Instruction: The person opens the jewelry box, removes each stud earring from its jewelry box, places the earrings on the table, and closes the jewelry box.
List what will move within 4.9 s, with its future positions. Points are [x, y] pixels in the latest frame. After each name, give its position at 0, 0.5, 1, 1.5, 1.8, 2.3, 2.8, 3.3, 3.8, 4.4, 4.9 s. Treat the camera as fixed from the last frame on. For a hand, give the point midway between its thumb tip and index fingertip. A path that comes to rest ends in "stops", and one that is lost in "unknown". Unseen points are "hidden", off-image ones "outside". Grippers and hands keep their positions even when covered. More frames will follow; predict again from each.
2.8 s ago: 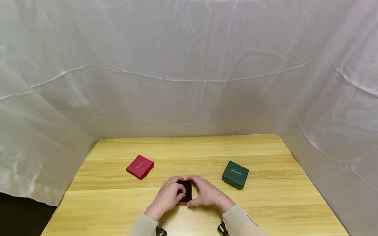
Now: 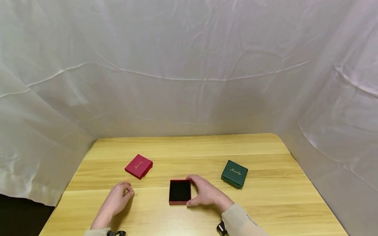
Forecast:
red jewelry box lid: [139, 166] [139, 166] [139, 166] [139, 166] [139, 166] [139, 166] [139, 166] [139, 166] [140, 165] [140, 165] [150, 161]
left hand: [134, 193] [134, 193] [134, 193] [134, 191] [136, 188] [144, 184] [144, 179] [138, 171] [137, 169] [139, 169] [148, 166]

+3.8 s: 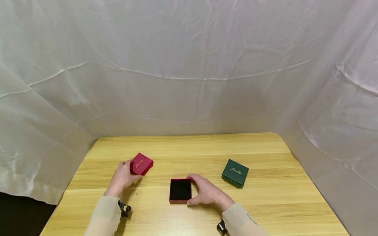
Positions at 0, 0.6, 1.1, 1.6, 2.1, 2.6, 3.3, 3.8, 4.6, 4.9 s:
red jewelry box base: [180, 191] [180, 191] [180, 191] [180, 191] [180, 191] [180, 202] [180, 201] [179, 201] stops
red jewelry box lid: [141, 165] [141, 164] [151, 161] [166, 169] [179, 185] [181, 187] [182, 187] [181, 188] stops
left hand: [138, 168] [139, 168] [149, 166] [163, 173] [175, 186] [177, 188] stops

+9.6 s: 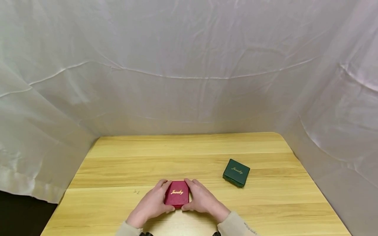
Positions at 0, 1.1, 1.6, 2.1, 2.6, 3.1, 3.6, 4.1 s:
red jewelry box base: [178, 207] [159, 204] [155, 202] [153, 202] stops
red jewelry box lid: [177, 194] [159, 190] [155, 189] stops
left hand: [175, 193] [157, 191] [153, 189] [151, 189] [154, 184] [174, 185] [192, 189] [199, 187]
right hand: [184, 193] [166, 190] [162, 188] [161, 188] [171, 187] [193, 177] [220, 166] [231, 170]

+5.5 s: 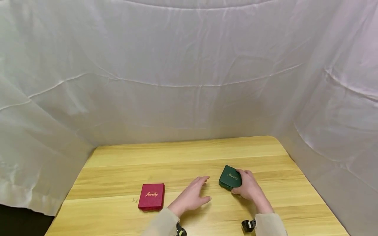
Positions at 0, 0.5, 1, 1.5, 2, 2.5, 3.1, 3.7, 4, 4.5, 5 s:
green jewelry box: [231, 178] [228, 179] [225, 180] [218, 184] [205, 190] [197, 193] [195, 192] stops
left hand: [211, 186] [219, 183] [219, 184] [212, 187] [201, 193] [194, 195] [192, 195] [192, 193] [194, 192] [193, 192] [190, 194]
right hand: [235, 180] [233, 180] [229, 182] [222, 186] [209, 192] [201, 195] [199, 194] stops

